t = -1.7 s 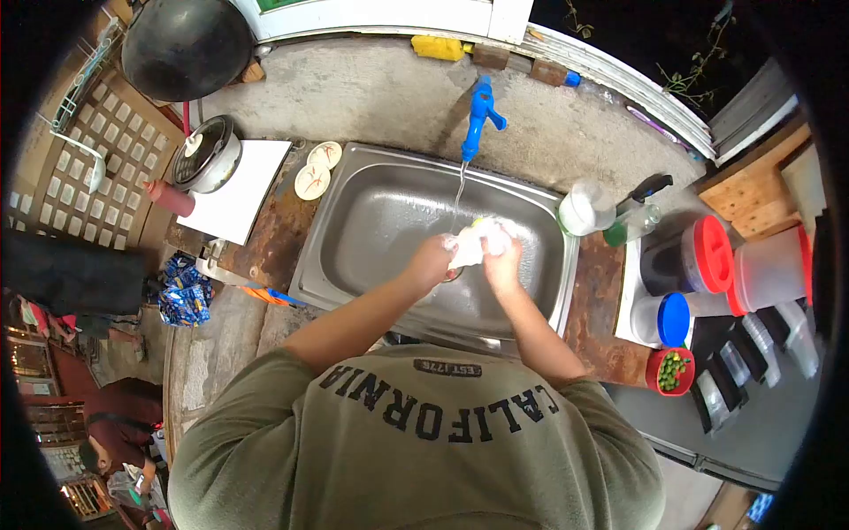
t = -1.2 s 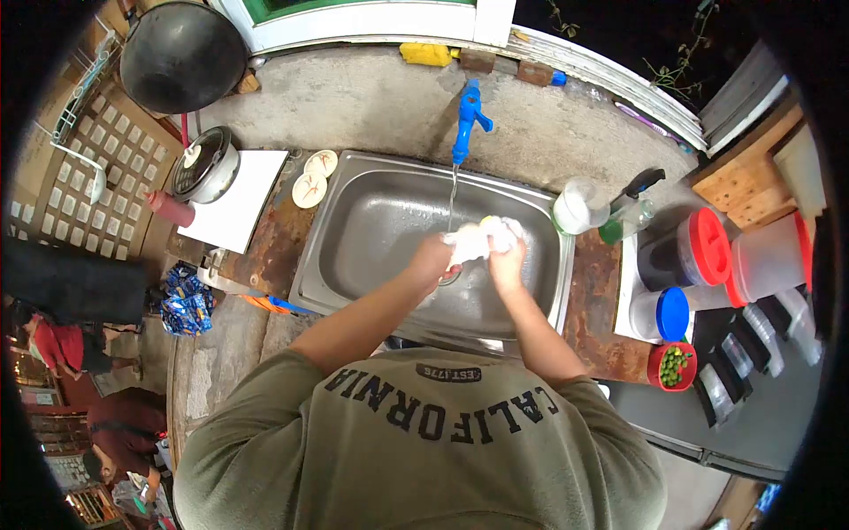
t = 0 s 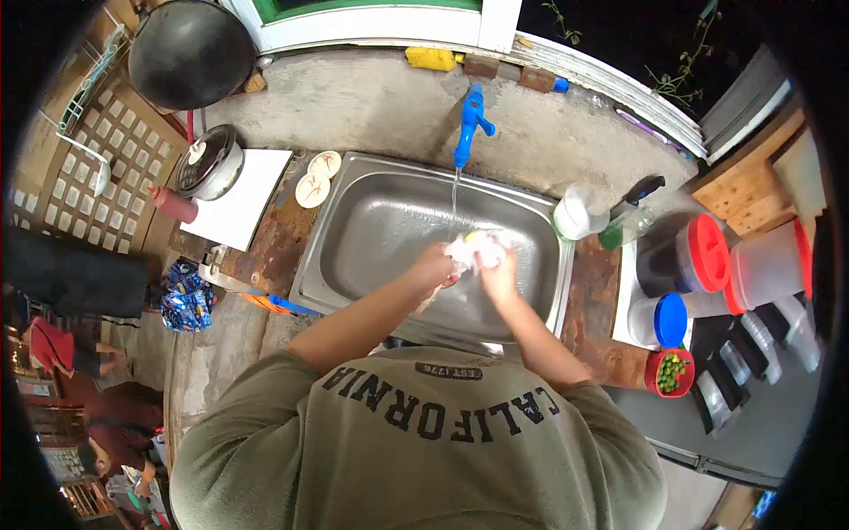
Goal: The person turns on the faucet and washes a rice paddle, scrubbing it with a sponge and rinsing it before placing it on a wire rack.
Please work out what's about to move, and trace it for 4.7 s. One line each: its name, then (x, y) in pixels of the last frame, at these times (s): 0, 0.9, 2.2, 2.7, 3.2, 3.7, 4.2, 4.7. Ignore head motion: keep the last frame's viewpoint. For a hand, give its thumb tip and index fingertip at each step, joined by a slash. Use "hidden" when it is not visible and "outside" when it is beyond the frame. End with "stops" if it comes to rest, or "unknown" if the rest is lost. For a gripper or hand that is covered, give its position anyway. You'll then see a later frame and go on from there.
yellow sponge: (480, 244) (473, 236) (465, 240) (457, 243) (464, 237) (471, 229) stops
right hand: (474, 254)/(483, 241) (470, 250)/(477, 234) (461, 252)/(468, 233) (456, 254)/(459, 236) (461, 250)/(466, 232) (466, 244)/(471, 226) (469, 241)/(472, 226) (459, 240)/(466, 226)

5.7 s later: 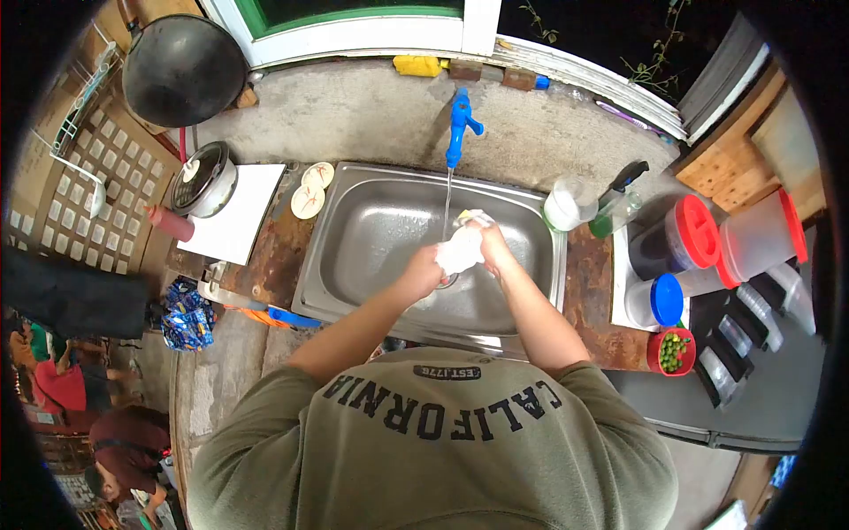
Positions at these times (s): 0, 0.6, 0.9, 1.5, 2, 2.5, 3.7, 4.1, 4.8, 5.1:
yellow sponge: (470, 219) (459, 233) (466, 225) (465, 226) (456, 238) (456, 238) (454, 238) (472, 221) (468, 235) (472, 231)
left hand: (449, 265)/(459, 259) (436, 265)/(451, 251) (436, 265)/(450, 250) (440, 258)/(451, 253) (444, 251)/(450, 250) (440, 255)/(449, 252) (434, 263)/(445, 258) (436, 262)/(448, 252) (448, 258)/(459, 249) (454, 247)/(462, 246)
right hand: (465, 223)/(462, 220) (459, 241)/(462, 226) (464, 237)/(468, 219) (461, 238)/(465, 216) (456, 248)/(459, 225) (456, 248)/(456, 225) (452, 248)/(454, 226) (465, 232)/(468, 215) stops

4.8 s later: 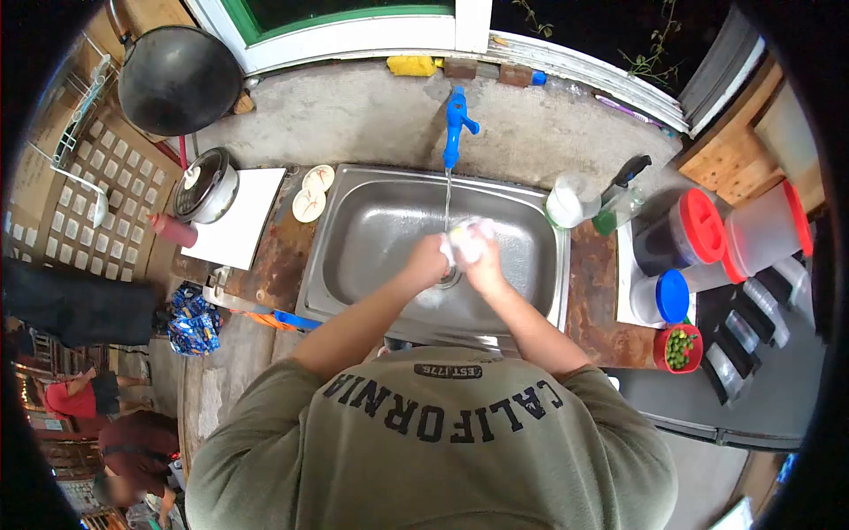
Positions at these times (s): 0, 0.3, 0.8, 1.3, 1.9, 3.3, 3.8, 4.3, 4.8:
white rice paddle: (448, 249) (448, 247) (449, 245) (455, 253) (459, 251) (452, 203) (407, 225) (398, 236) (449, 212)
yellow sponge: (468, 236) (472, 231) (480, 229) (467, 235) (483, 224) (575, 185) (567, 200) stops
left hand: (449, 259)/(459, 250) (454, 248)/(462, 246) (447, 244)/(459, 242) (465, 265)/(468, 261) (455, 226)/(459, 241) (467, 196)/(463, 186) (407, 219)/(404, 215) (393, 227)/(396, 223) (453, 200)/(457, 194)
right hand: (463, 240)/(468, 228) (462, 237)/(466, 228) (471, 232)/(476, 220) (461, 239)/(465, 234) (485, 219)/(475, 215) (560, 184)/(576, 182) (426, 198)/(425, 202) (441, 208)/(447, 201) (478, 211)/(486, 202)

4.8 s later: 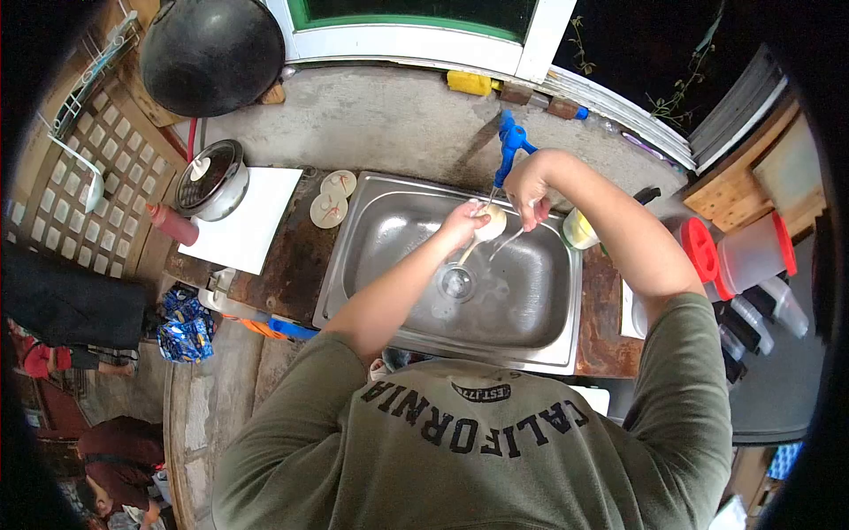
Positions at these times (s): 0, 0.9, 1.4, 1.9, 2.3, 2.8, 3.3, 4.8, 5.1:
white rice paddle: (484, 229) (454, 238) (476, 241) (473, 246) (479, 239) (491, 245) (487, 242) (491, 233) (488, 241)
left hand: (490, 218)/(492, 212) (453, 218)/(455, 222) (479, 224)/(484, 218) (475, 235)/(480, 228) (476, 222)/(478, 223) (489, 217)/(487, 222) (494, 210)/(489, 219) (492, 202)/(489, 211) (484, 235)/(475, 223)
right hand: (529, 232)/(533, 224) (473, 215)/(466, 216) (484, 217)/(479, 220) (458, 193)/(449, 195) (498, 239)/(499, 229) (489, 252)/(485, 246) (485, 248)/(480, 245) (490, 242)/(488, 240) (494, 266)/(491, 258)

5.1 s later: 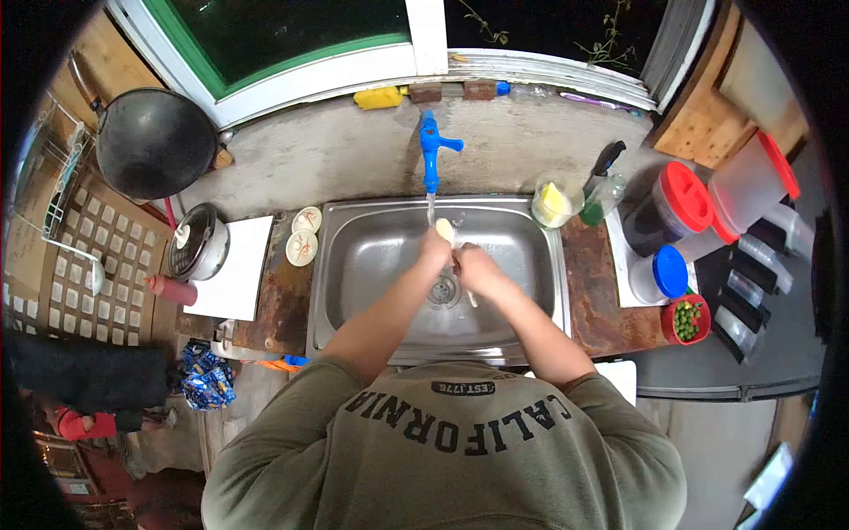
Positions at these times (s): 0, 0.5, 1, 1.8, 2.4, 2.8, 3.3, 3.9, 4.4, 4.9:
white rice paddle: (450, 244) (442, 243) (415, 267) (397, 289) (387, 285) (376, 289) (383, 287) (393, 279) (434, 243) (437, 244)
yellow sponge: (552, 200) (549, 197) (548, 172) (397, 298) (391, 262) (382, 279) (399, 269) (406, 269) (550, 185) (546, 187)
left hand: (447, 238)/(437, 228) (445, 233)/(442, 225) (415, 253)/(418, 246) (380, 261)/(407, 269) (391, 278)/(397, 274) (388, 291)/(391, 287) (388, 276)/(391, 277) (394, 271)/(395, 264) (438, 256)/(435, 229) (443, 249)/(433, 218)
right hand: (457, 269)/(454, 261) (543, 198)/(546, 198) (544, 179)/(553, 170) (398, 298)/(394, 291) (395, 271)/(391, 254) (386, 281)/(375, 269) (395, 265)/(395, 263) (403, 265)/(398, 261) (540, 186)/(557, 174) (540, 197)/(551, 179)

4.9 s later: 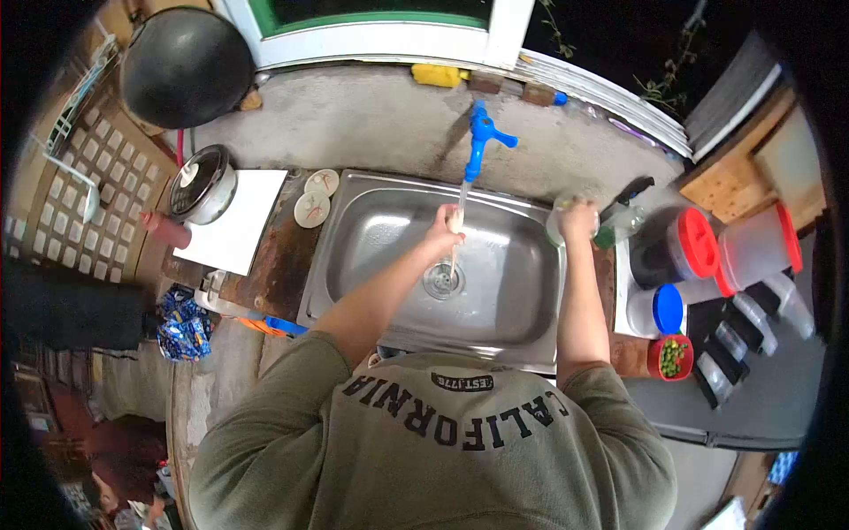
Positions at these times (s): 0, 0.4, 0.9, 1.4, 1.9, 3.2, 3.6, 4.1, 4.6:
white rice paddle: (455, 233) (453, 231) (433, 244) (449, 236) (460, 239) (442, 222) (430, 208) (429, 208) (438, 208)
left hand: (461, 240)/(456, 207) (460, 240)/(454, 208) (442, 247)/(433, 220) (459, 236)/(454, 214) (461, 229)/(458, 222) (431, 199)/(441, 206) (415, 185)/(421, 193) (410, 182)/(417, 190) (423, 183)/(422, 188)
right hand: (565, 211)/(579, 196) (572, 203)/(576, 200) (443, 217)/(439, 215) (456, 214)/(451, 212) (459, 255)/(466, 247) (444, 231)/(449, 237) (441, 195)/(439, 225) (444, 211)/(455, 233) (450, 214)/(454, 235)

